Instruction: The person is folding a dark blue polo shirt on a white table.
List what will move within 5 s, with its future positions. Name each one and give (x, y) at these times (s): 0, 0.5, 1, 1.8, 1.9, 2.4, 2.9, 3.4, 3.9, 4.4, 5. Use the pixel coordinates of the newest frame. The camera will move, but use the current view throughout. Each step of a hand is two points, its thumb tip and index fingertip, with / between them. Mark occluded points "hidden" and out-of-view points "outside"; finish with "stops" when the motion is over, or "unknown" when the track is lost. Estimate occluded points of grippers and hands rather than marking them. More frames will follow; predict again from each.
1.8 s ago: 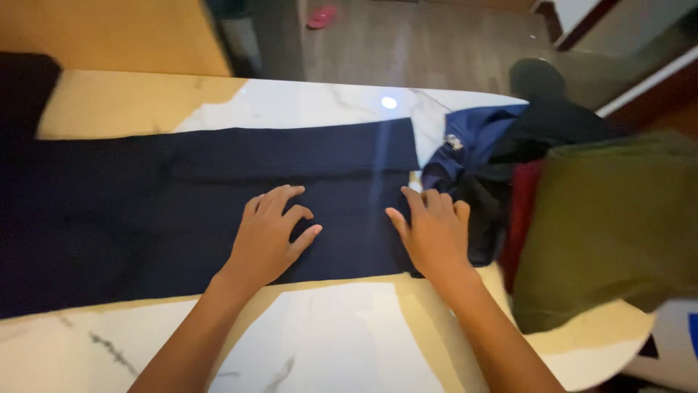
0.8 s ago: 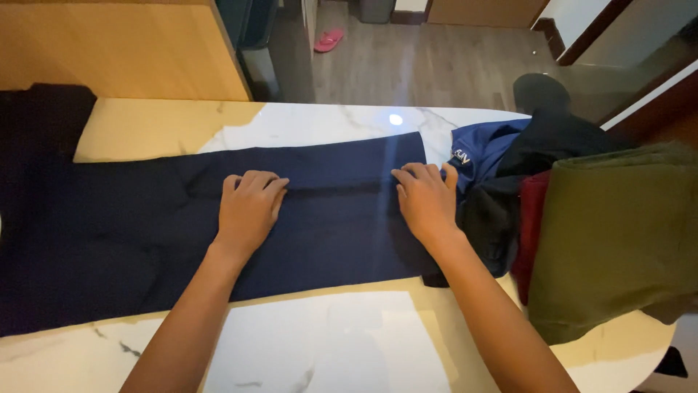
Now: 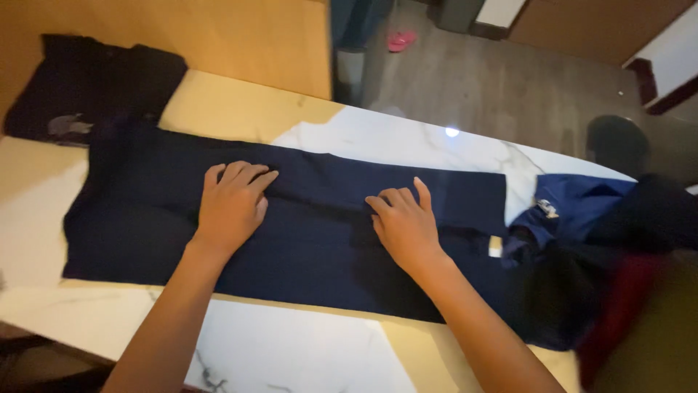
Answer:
dark blue polo shirt: (278, 224) (270, 235) (269, 227) (257, 228) stops
left hand: (265, 198)/(274, 174) (239, 192)/(243, 185) (260, 178)/(247, 144) (351, 224)/(348, 185) (358, 235)/(355, 192) (428, 267)/(428, 223) (431, 269)/(433, 229) (395, 270)/(401, 231) (441, 281)/(448, 245) (442, 278)/(447, 242) (439, 275)/(442, 240)
right hand: (377, 216)/(372, 200) (365, 215)/(356, 206) (298, 186)/(303, 152) (376, 220)/(394, 182) (409, 220)/(428, 184) (465, 273)/(484, 238) (456, 275)/(480, 238) (501, 293)/(489, 276) (480, 285)/(469, 267) (481, 278)/(466, 263) (486, 263)/(479, 256)

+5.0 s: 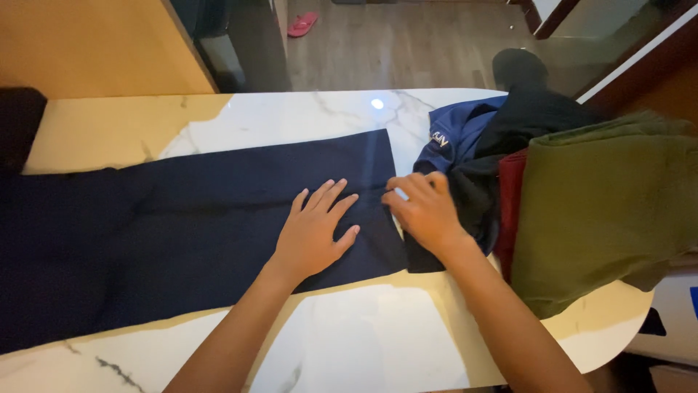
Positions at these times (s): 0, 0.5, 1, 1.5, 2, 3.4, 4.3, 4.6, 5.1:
right hand: (394, 207)/(386, 202) (388, 238)/(391, 228) (382, 238)/(393, 225) (392, 221)/(393, 215) (398, 206)/(402, 198) (385, 222)/(386, 202) (396, 212)/(385, 209) (411, 202)/(410, 198) (406, 209)/(402, 195)

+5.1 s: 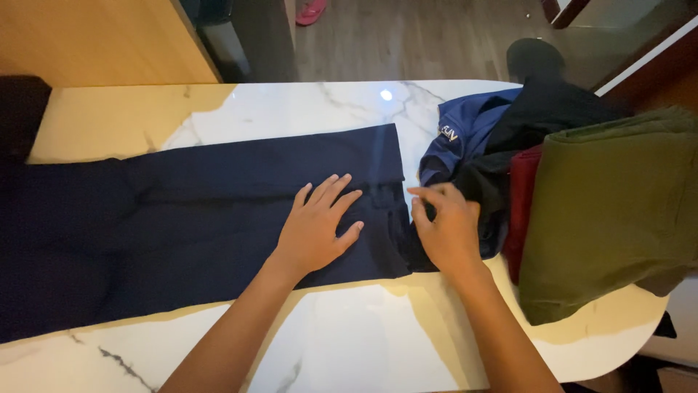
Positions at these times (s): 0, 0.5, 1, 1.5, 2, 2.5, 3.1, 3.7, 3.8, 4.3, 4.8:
left hand: (359, 226)/(356, 192) (366, 238)/(370, 205) (349, 220)/(345, 179) (344, 214)/(350, 185) (296, 203)/(301, 176) (188, 212)/(183, 189) (362, 235)/(352, 196) (386, 264)/(388, 253) (385, 256)/(385, 245) (379, 240)/(372, 227) (374, 235)/(365, 220)
right hand: (411, 207)/(407, 192) (387, 196)/(387, 171) (371, 202)/(374, 169) (358, 227)/(377, 187) (332, 215)/(333, 177) (333, 210)/(335, 179) (380, 195)/(375, 177) (410, 195)/(394, 182) (413, 193)/(393, 179) (411, 185)/(386, 172) (405, 189)/(394, 183)

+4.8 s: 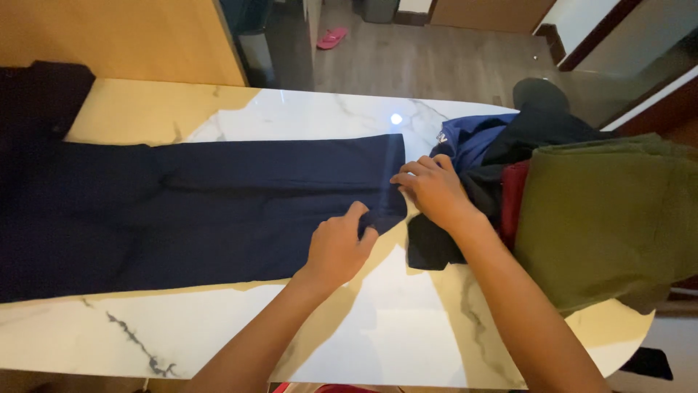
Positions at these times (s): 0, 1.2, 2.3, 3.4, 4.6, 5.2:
dark blue polo shirt: (191, 213) (145, 225) (140, 222) (143, 230) stops
left hand: (373, 227)/(365, 214) (114, 280)/(105, 276) (149, 147)/(144, 130) (176, 179)/(162, 146) (121, 303)/(122, 295) (142, 272)/(125, 228)
right hand: (404, 190)/(394, 184) (138, 169)/(106, 170) (223, 149)/(216, 138) (214, 187)/(217, 150) (146, 176)/(146, 170) (147, 195)/(141, 153)

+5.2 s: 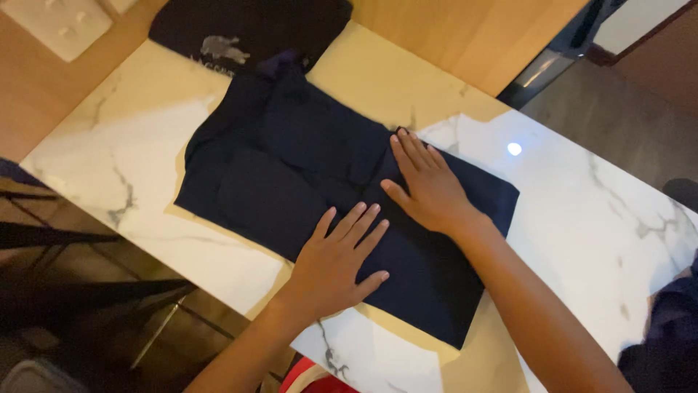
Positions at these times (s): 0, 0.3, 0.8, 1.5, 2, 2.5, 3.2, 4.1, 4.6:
dark blue polo shirt: (340, 202) (335, 203) (340, 204) (342, 207) (343, 208) (340, 206) (341, 195) (368, 214) (435, 266)
left hand: (384, 275)/(386, 224) (399, 249)/(395, 201) (400, 244)/(387, 190) (384, 178)/(371, 174) (380, 180)/(368, 180) (382, 179)/(372, 162) (423, 250)/(422, 209) (463, 335)/(455, 293) (544, 363)/(540, 332)
right hand: (386, 184)/(397, 137) (389, 179)/(390, 137) (397, 172)/(395, 132) (431, 172)/(431, 168) (432, 164)/(433, 166) (420, 177)/(425, 150) (459, 203)/(440, 180) (502, 237)/(478, 216) (585, 236)/(572, 223)

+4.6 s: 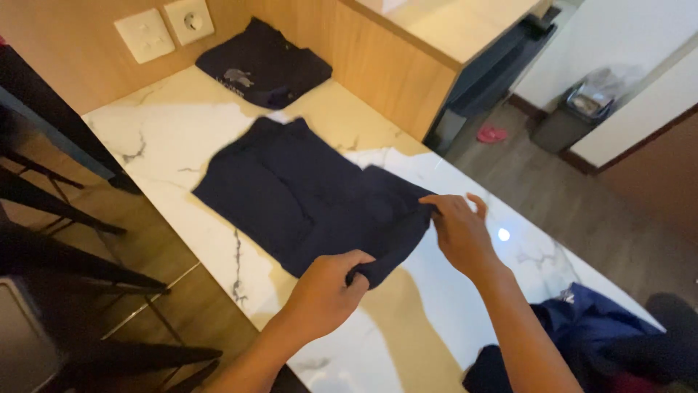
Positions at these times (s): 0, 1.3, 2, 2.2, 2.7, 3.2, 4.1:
dark blue polo shirt: (311, 202) (273, 190) (261, 177) (270, 179) (281, 190) (278, 186) (274, 185)
left hand: (363, 277)/(371, 261) (226, 169)/(208, 158) (226, 168)/(219, 154) (266, 199)/(264, 173) (286, 229)/(287, 184) stops
right hand: (438, 220)/(426, 206) (287, 144)/(293, 133) (298, 133)/(301, 113) (325, 156)/(330, 144) (356, 197)/(365, 196) (346, 197)/(352, 193) (343, 198)/(346, 191)

